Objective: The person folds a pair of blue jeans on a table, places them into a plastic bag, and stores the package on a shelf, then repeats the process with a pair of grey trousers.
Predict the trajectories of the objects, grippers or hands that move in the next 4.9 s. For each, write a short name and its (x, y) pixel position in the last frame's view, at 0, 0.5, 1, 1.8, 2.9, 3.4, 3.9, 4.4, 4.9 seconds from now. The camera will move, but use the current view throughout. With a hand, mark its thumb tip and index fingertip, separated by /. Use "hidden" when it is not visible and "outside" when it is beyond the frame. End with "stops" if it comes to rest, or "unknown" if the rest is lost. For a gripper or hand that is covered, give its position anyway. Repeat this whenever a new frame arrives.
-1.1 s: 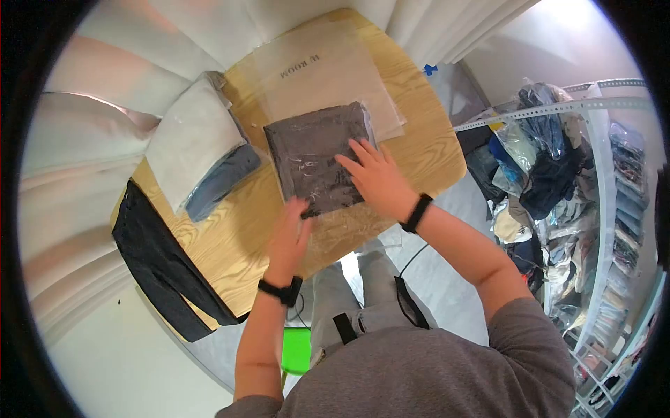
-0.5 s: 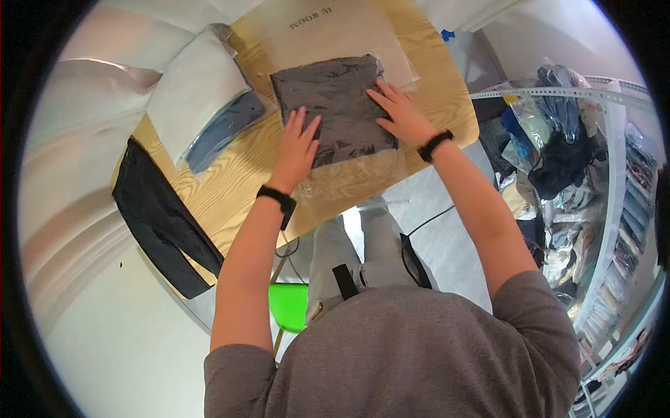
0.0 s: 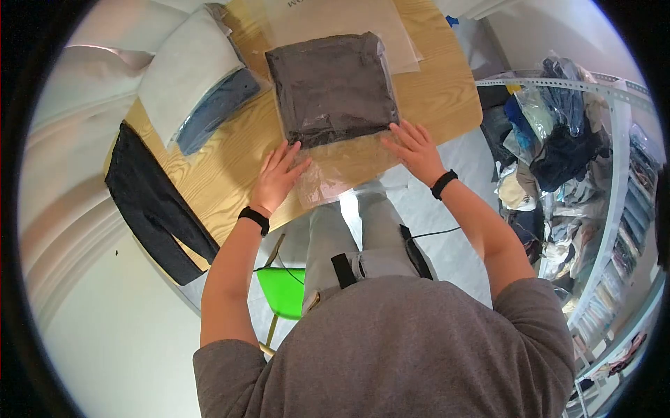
grey trousers in a clear plastic bag: (332, 91) (334, 119) (334, 123) (329, 117) (328, 116) (329, 114) (331, 118) (329, 113) (303, 160)
left hand: (292, 177)/(307, 159) (294, 178)/(298, 180) (291, 160)/(299, 174) (329, 140)/(321, 108) (330, 131)/(321, 98) (329, 129)/(322, 97) (324, 184)/(324, 156) (310, 169)/(307, 146) (219, 140)/(230, 143)
right hand: (400, 153)/(385, 139) (404, 152)/(401, 153) (413, 137)/(416, 137) (347, 138)/(336, 115) (342, 133)/(331, 103) (343, 131)/(331, 100) (385, 164)/(365, 143) (395, 151)/(381, 132) (352, 80)/(345, 84)

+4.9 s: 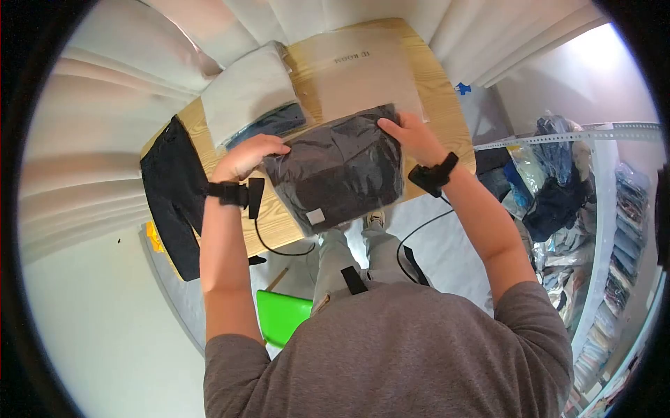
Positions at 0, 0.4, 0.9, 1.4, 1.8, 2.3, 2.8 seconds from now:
grey trousers in a clear plastic bag: (338, 170) (347, 180) (351, 191) (454, 216) (556, 254) (627, 229) (634, 158)
left hand: (283, 143)/(286, 150) (296, 178)/(297, 182) (319, 175)/(322, 174) (431, 176)/(428, 169) (554, 210)/(551, 202) (586, 179)/(585, 175) (597, 194)/(594, 193)
right hand: (379, 121)/(374, 125) (383, 151)/(379, 152) (378, 188)/(373, 182) (476, 242)/(468, 231) (572, 282)/(562, 275) (636, 241)/(632, 232) (646, 174)/(642, 171)

